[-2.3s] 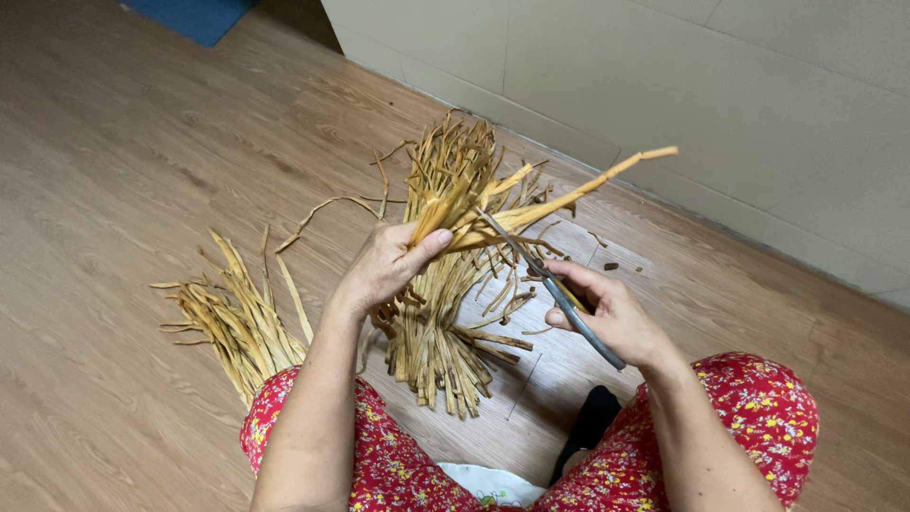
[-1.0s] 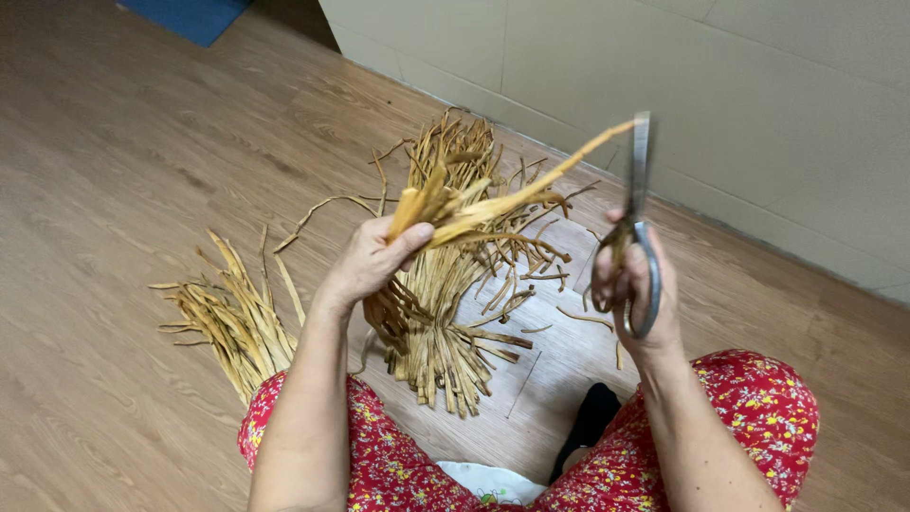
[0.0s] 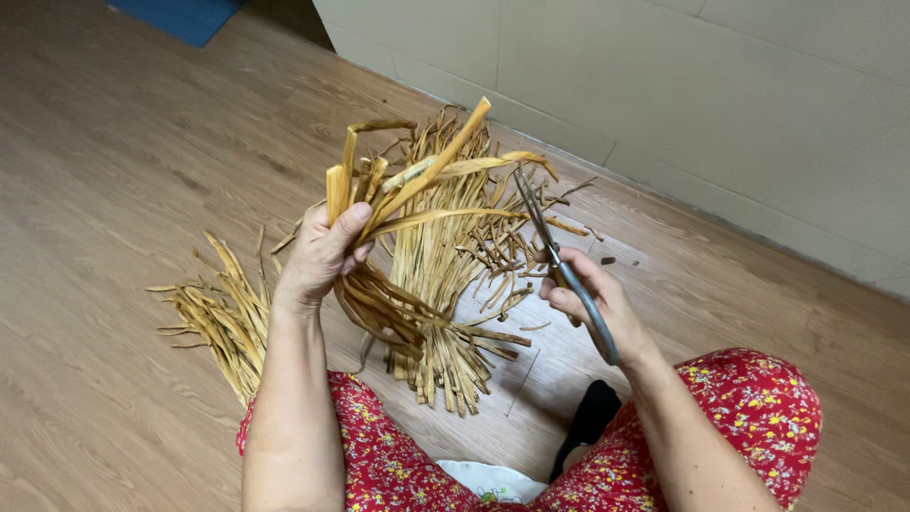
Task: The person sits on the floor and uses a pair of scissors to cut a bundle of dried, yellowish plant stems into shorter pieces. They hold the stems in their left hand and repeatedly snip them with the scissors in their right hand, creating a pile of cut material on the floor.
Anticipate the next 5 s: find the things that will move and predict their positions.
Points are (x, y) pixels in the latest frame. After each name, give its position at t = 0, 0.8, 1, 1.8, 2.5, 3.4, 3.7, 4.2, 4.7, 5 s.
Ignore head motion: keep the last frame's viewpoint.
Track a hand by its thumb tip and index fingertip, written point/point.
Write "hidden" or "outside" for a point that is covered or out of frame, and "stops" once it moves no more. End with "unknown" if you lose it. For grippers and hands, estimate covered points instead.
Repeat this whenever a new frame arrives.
metal scissors: (562, 267) (528, 287) (543, 266) (502, 280) (533, 277) (510, 292) (508, 293) (523, 280) (543, 247) (524, 266)
bundle of dried yellow stems: (355, 242) (338, 235) (341, 235) (383, 262) (377, 264) (371, 270) (372, 271) (373, 278) (396, 288) (376, 277)
left hand: (362, 207)/(375, 225) (328, 186)/(359, 176) (333, 188)/(365, 184) (370, 219)/(401, 236) (363, 228)/(399, 235) (345, 227)/(396, 226) (349, 227)/(400, 228) (348, 237)/(399, 237) (380, 248)/(426, 256) (349, 222)/(392, 232)
right hand: (551, 295)/(543, 257) (518, 308)/(511, 276) (538, 284)/(524, 254) (506, 287)/(478, 268) (520, 301)/(510, 271) (518, 304)/(482, 291) (518, 302)/(476, 296) (526, 285)/(496, 281) (554, 256)/(518, 247) (528, 277)/(500, 272)

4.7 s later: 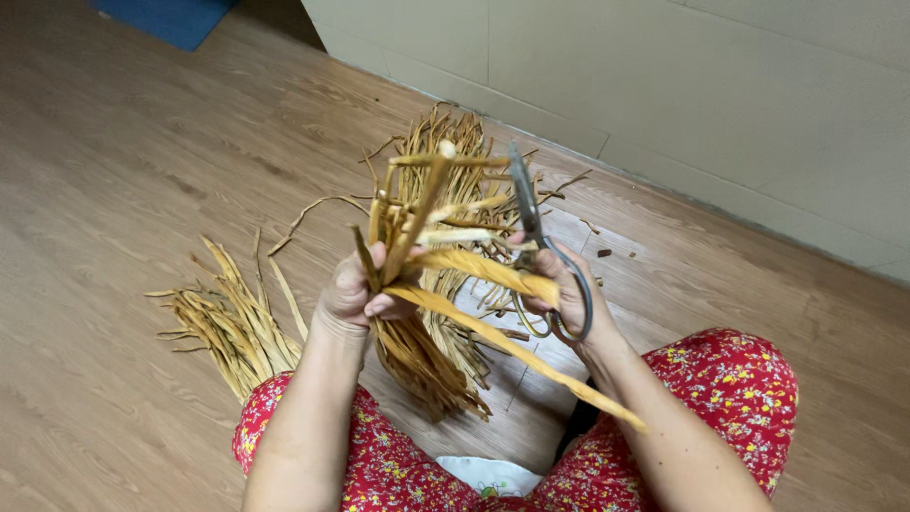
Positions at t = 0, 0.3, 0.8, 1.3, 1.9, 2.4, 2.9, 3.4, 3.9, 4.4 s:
metal scissors: (537, 245) (519, 263) (489, 273) (488, 269) (565, 254) (592, 227) (519, 241) (531, 238) (529, 245) (522, 254)
bundle of dried yellow stems: (391, 287) (372, 276) (398, 287) (414, 255) (505, 259) (432, 267) (100, 325) (238, 370) (219, 348) (219, 348)
left hand: (374, 248)/(420, 255) (343, 222)/(386, 232) (374, 233)/(420, 247) (392, 200)/(436, 188) (515, 282)/(482, 204) (436, 278)/(438, 253) (73, 279)/(69, 269) (295, 413)/(279, 421) (323, 321)/(320, 313) (412, 318)/(393, 312)
right hand: (548, 253)/(513, 244) (523, 275)/(496, 270) (495, 264)/(466, 265) (479, 295)/(486, 251) (527, 237)/(535, 227) (605, 191)/(586, 206) (520, 242)/(508, 238) (525, 240)/(517, 235) (522, 248)/(515, 241) (516, 259)/(509, 252)

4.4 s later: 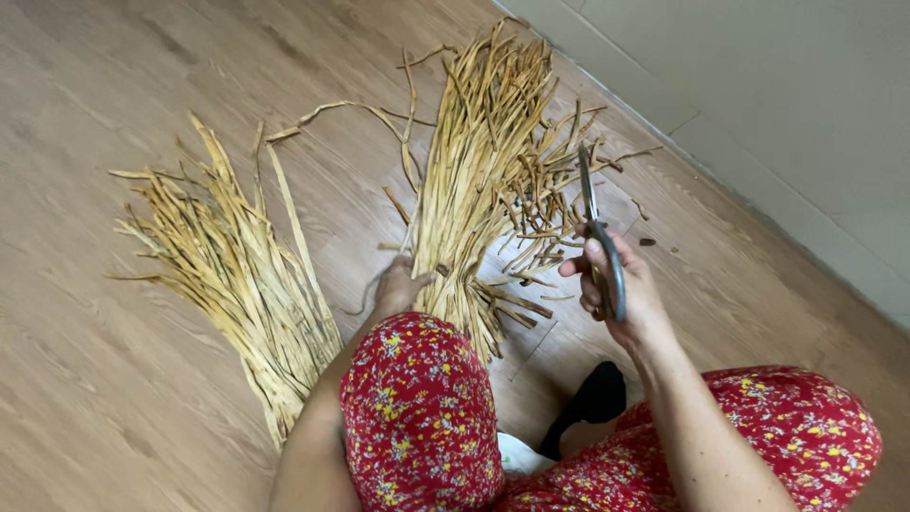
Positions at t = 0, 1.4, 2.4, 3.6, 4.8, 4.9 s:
metal scissors: (599, 239) (604, 237) (581, 231) (761, 225) (659, 251) (658, 253)
bundle of dried yellow stems: (448, 199) (403, 194) (527, 250) (521, 231) (481, 201) (478, 197)
left hand: (434, 276)/(412, 266) (405, 254)/(402, 237) (544, 194)/(566, 208) (572, 226)/(590, 232) (539, 212)/(522, 210) (536, 210)/(517, 208)
right hand: (592, 244)/(580, 232) (598, 242)/(585, 226) (532, 288)/(593, 196) (727, 212)/(724, 185) (620, 277)/(641, 231) (621, 275)/(641, 238)

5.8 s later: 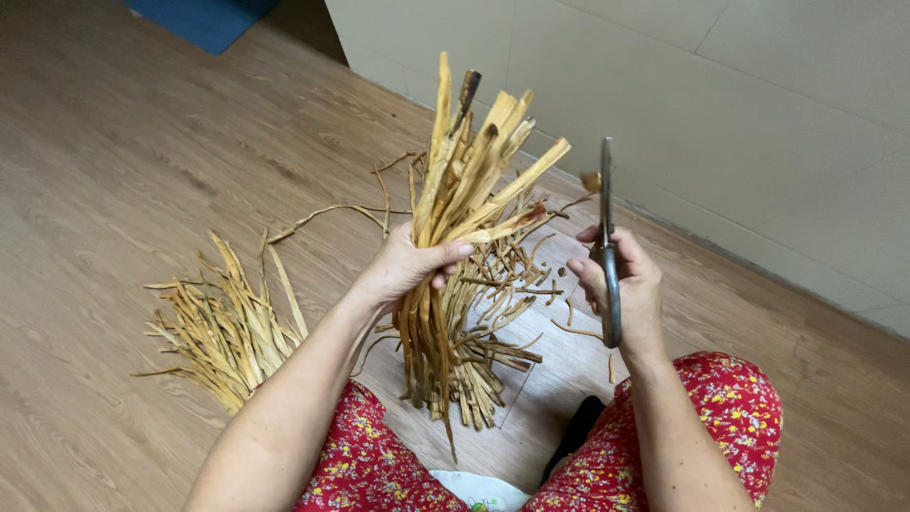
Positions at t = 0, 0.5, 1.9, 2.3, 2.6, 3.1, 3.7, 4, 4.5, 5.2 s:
metal scissors: (607, 249) (622, 244) (661, 234) (616, 236) (614, 240) (606, 258) (598, 261) (591, 262) (591, 266) (622, 251)
bundle of dried yellow stems: (434, 245) (472, 273) (490, 284) (494, 286) (491, 290) (466, 263) stops
left hand: (470, 249)/(464, 241) (507, 285)/(505, 272) (510, 311)/(524, 275) (509, 312)/(523, 281) (508, 317)/(522, 280) (484, 285)/(492, 250) (469, 253)/(485, 264) (472, 255)/(477, 287) (481, 269)/(494, 227) (485, 263)/(499, 240)
right hand: (566, 265)/(581, 240) (578, 252)/(609, 224) (621, 229)/(660, 209) (583, 247)/(614, 219) (579, 247)/(611, 218) (576, 283)/(588, 253) (573, 291)/(585, 255) (570, 294)/(579, 257) (565, 294)/(575, 260) (590, 264)/(594, 252)

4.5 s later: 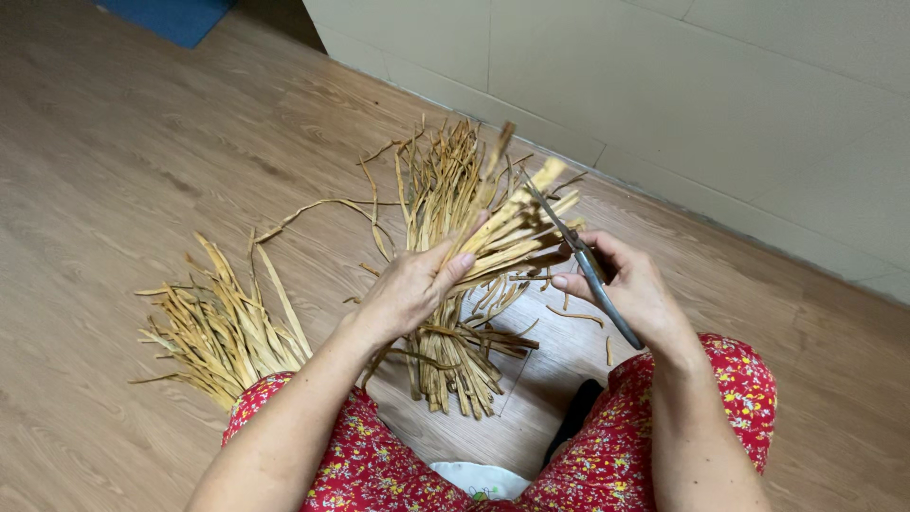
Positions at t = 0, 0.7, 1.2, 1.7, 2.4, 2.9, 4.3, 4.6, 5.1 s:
metal scissors: (582, 253) (611, 236) (584, 263) (574, 252) (574, 253) (570, 251) (632, 229) (622, 227) (526, 274)
bundle of dried yellow stems: (455, 266) (453, 264) (421, 239) (428, 242) (423, 245) (418, 242) (418, 253) (411, 248) (403, 242)
left hand: (469, 262)/(481, 218) (473, 256)/(487, 231) (439, 229)/(438, 222) (445, 236)/(453, 240) (441, 229)/(446, 239) (442, 232)/(444, 233) (436, 269)/(439, 255) (426, 250)/(430, 252) (402, 227)/(432, 222)
right hand: (556, 283)/(565, 248) (580, 251)/(584, 238) (552, 273)/(562, 246) (543, 274)/(559, 244) (543, 276)/(560, 245) (540, 278)/(562, 252) (597, 233)/(600, 211) (595, 231)/(593, 212) (519, 274)/(504, 262)

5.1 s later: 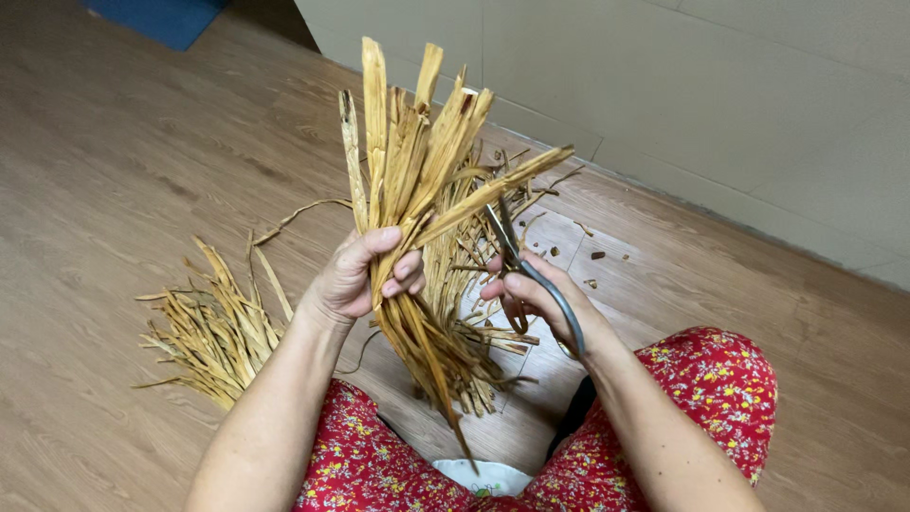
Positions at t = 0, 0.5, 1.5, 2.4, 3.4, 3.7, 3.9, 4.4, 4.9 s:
metal scissors: (520, 273) (565, 242) (514, 281) (559, 235) (640, 211) (575, 259) (542, 271) (605, 244) (520, 281)
bundle of dried yellow stems: (395, 245) (399, 252) (387, 251) (471, 284) (536, 245) (425, 236) (385, 217) (308, 204) (352, 198)
left hand: (394, 230)/(424, 224) (400, 239)/(437, 236) (388, 236)/(428, 236) (499, 297)/(493, 298) (459, 210)/(504, 211) (373, 149)/(385, 147) (326, 133)/(332, 110) (284, 139)/(303, 130) (373, 181)/(395, 169)
right hand: (513, 273)/(498, 261) (536, 256)/(545, 229) (504, 284)/(487, 274) (544, 256)/(530, 232) (556, 251)/(587, 197) (502, 307)/(527, 237) (490, 326)/(494, 296) (574, 248)/(591, 221) (506, 301)/(509, 252)

